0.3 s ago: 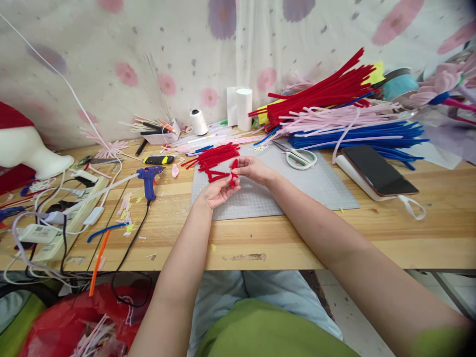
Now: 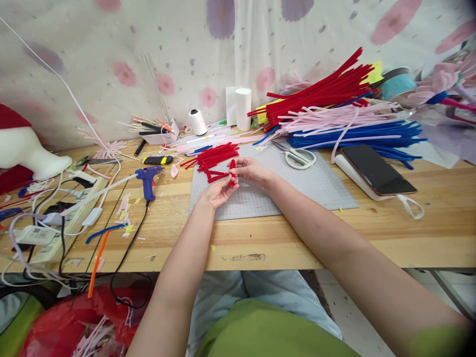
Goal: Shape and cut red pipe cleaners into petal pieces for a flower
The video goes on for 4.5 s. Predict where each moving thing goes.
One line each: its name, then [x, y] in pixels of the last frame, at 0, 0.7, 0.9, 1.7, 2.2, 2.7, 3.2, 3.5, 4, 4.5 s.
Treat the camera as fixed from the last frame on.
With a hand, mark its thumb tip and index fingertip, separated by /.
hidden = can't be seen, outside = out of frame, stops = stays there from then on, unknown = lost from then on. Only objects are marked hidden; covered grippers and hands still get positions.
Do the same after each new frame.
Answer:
left hand: [230, 178]/[233, 176] [231, 174]/[234, 175] [232, 172]/[235, 174] [228, 175]/[228, 176] [226, 175]/[226, 176] [226, 172]/[227, 174] [228, 171]/[228, 172] [227, 171]/[230, 174] [229, 173]/[229, 175] [230, 174]/[223, 172]

